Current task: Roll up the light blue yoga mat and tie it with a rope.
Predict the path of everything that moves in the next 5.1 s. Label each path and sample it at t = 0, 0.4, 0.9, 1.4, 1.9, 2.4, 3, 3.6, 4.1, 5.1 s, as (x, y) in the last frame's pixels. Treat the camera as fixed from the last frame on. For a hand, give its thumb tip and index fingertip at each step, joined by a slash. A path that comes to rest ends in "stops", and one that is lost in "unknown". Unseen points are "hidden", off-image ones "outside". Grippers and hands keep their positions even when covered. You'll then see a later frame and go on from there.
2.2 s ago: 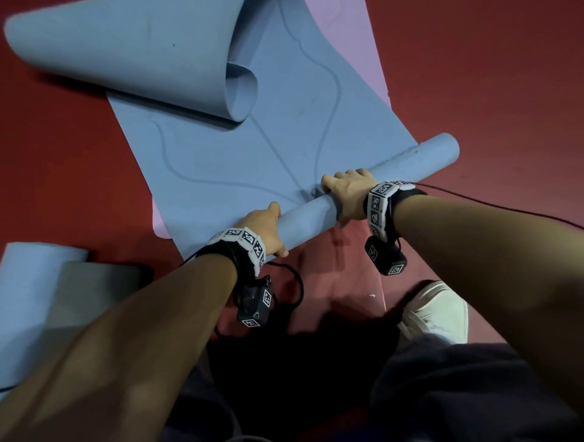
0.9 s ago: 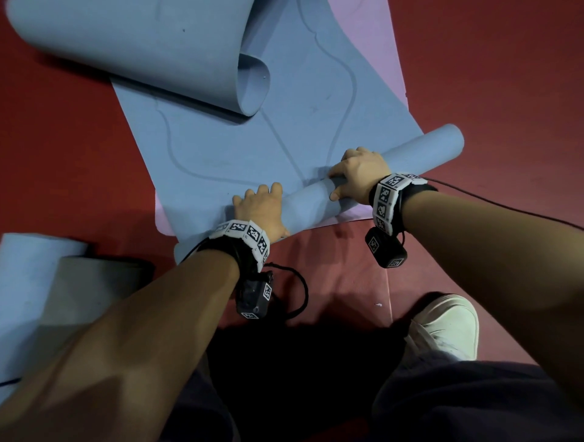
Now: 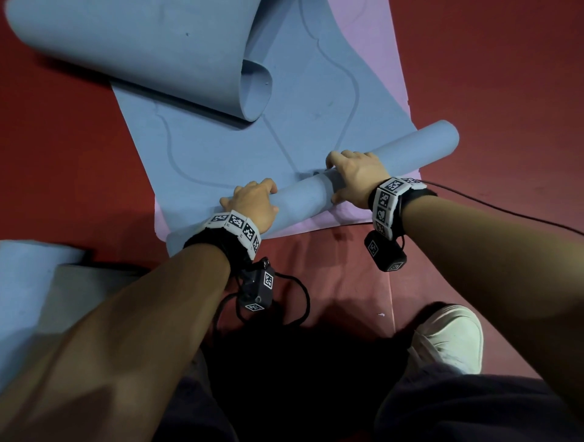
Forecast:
light blue yoga mat: (276, 135) (272, 134) (269, 130) (265, 125) (262, 121) (262, 123) (262, 121) (259, 121) (264, 126) (306, 148)
left hand: (274, 203)/(273, 190) (282, 217)/(270, 190) (265, 198)/(265, 173) (255, 177)/(258, 161) (251, 157)/(255, 157) (254, 153)/(251, 150) (262, 169)/(247, 142) (244, 180)/(243, 137) (259, 223)/(264, 171) (316, 206)/(307, 179)
right hand: (332, 201)/(333, 168) (325, 182)/(325, 162) (322, 164)/(321, 158) (317, 166)/(318, 143) (312, 143)/(306, 137) (300, 160)/(304, 133) (296, 141)/(304, 132) (303, 156)/(293, 118) (328, 199)/(322, 166) (359, 248)/(348, 212)

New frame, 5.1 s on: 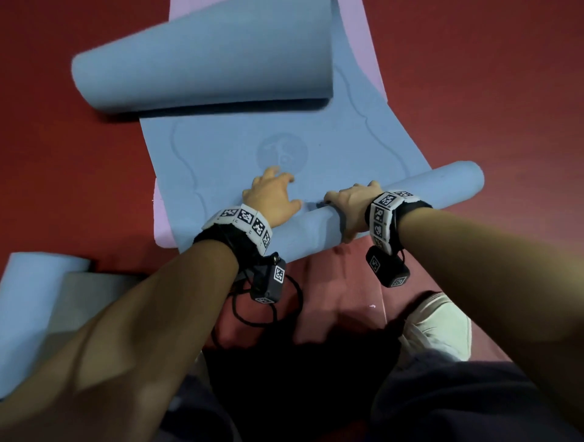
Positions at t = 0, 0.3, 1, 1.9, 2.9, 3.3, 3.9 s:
light blue yoga mat: (287, 150) (281, 156) (278, 146) (276, 142) (268, 130) (259, 132) (263, 130)
left hand: (300, 204)/(291, 180) (296, 255)/(291, 211) (281, 221)/(277, 196) (283, 211)/(269, 180) (274, 173)/(261, 167) (262, 202)/(258, 160) (255, 193)/(256, 152)
right hand: (344, 242)/(333, 208) (340, 234)/(330, 200) (327, 198)/(325, 180) (322, 191)/(321, 165) (323, 187)/(312, 144) (312, 186)/(304, 140) (308, 180)/(298, 133)

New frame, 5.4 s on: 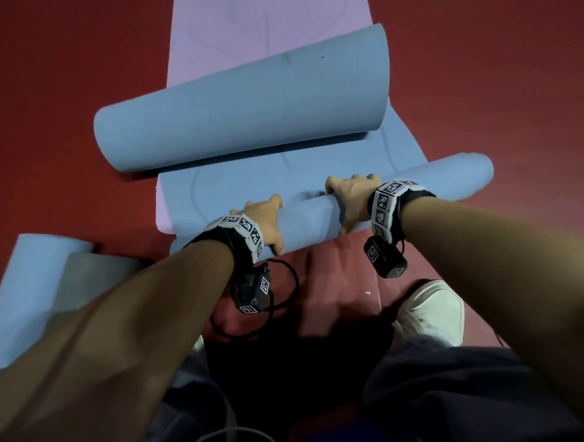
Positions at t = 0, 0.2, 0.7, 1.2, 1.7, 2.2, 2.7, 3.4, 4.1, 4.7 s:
light blue yoga mat: (292, 164) (287, 157) (281, 151) (280, 148) (280, 141) (279, 140) (277, 129) (269, 122) (275, 139) (289, 170)
left hand: (283, 255)/(281, 212) (280, 242)/(280, 199) (271, 214)/(273, 185) (280, 207)/(271, 181) (273, 194)/(265, 177) (275, 182)/(264, 169) (265, 171)/(259, 157) (257, 191)/(254, 138) (257, 209)/(259, 164) (286, 237)/(274, 191)
right hand: (340, 237)/(333, 197) (337, 223)/(326, 189) (329, 195)/(327, 171) (323, 173)/(326, 151) (324, 189)/(325, 163) (320, 168)/(330, 149) (327, 161)/(323, 148) (322, 170)/(310, 121) (323, 191)/(319, 144) (340, 220)/(331, 179)

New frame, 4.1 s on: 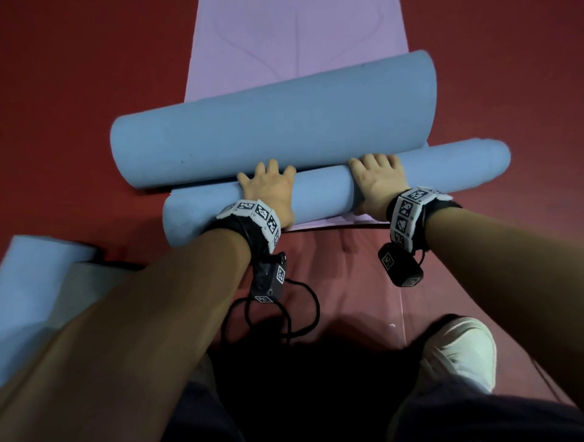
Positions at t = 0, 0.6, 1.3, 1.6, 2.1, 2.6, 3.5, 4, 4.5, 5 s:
light blue yoga mat: (308, 155) (321, 190) (323, 175) (321, 173) (317, 161) (312, 147) (306, 146) (314, 153) (334, 205) (328, 192)
left hand: (282, 228)/(288, 179) (313, 262)/(302, 210) (307, 184)/(290, 160) (301, 180)/(288, 159) (285, 166)/(271, 145) (284, 146)/(272, 121) (289, 202)/(293, 144) (281, 201)/(301, 147) (310, 265)/(314, 203) (304, 192)/(293, 177)
right hand: (353, 214)/(353, 164) (370, 247)/(364, 202) (363, 241)/(361, 194) (363, 231)/(354, 187) (356, 191)/(357, 166) (336, 188)/(351, 156) (343, 197)/(338, 138) (349, 203)/(356, 154) (372, 255)/(365, 205) (370, 250)/(358, 195)

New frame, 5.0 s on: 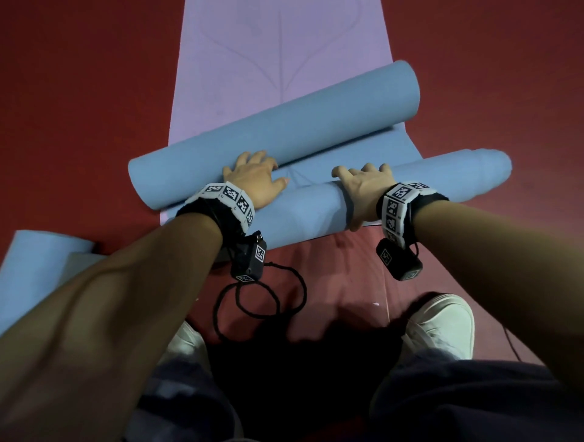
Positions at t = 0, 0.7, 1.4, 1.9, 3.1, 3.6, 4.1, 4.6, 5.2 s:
light blue yoga mat: (308, 178) (304, 163) (301, 143) (296, 139) (309, 182) (301, 167) (295, 154) (284, 139) (281, 135)
left hand: (285, 178)/(276, 166) (277, 161)/(268, 150) (284, 149)/(272, 137) (267, 189)/(273, 134) (288, 189)/(271, 165) (276, 167)/(266, 148) (275, 153)/(262, 130) (274, 164)/(253, 126) (243, 178)/(247, 121)
right hand: (350, 231)/(338, 180) (339, 192)/(334, 161) (321, 180)/(332, 141) (326, 177)/(319, 123) (331, 212)/(327, 177) (322, 173)/(323, 158) (311, 175)/(312, 140) (296, 154)/(302, 124) (306, 164)/(296, 110)

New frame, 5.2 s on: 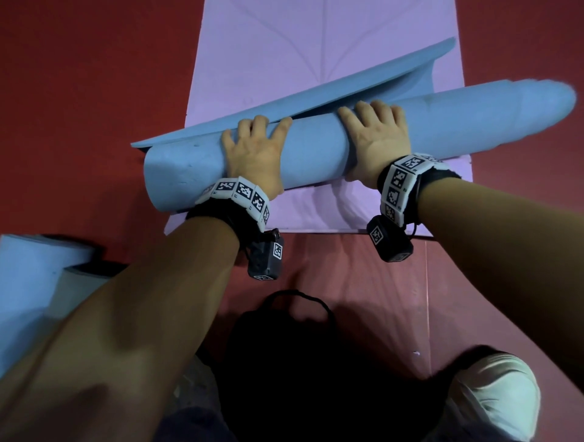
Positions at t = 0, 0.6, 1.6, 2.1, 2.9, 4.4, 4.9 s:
light blue yoga mat: (324, 143) (348, 206) (346, 192) (341, 187) (347, 194) (281, 202) (283, 200)
left hand: (272, 191)/(284, 122) (296, 254)/(311, 174) (297, 191)/(291, 159) (298, 188)/(282, 133) (300, 201)/(306, 166) (261, 244)/(271, 158) (258, 244)/(268, 165)
right hand: (349, 180)/(346, 112) (377, 246)/(377, 174) (372, 199)/(371, 147) (367, 199)/(366, 118) (371, 205)/(369, 165) (304, 283)/(308, 270) (299, 298)/(295, 284)

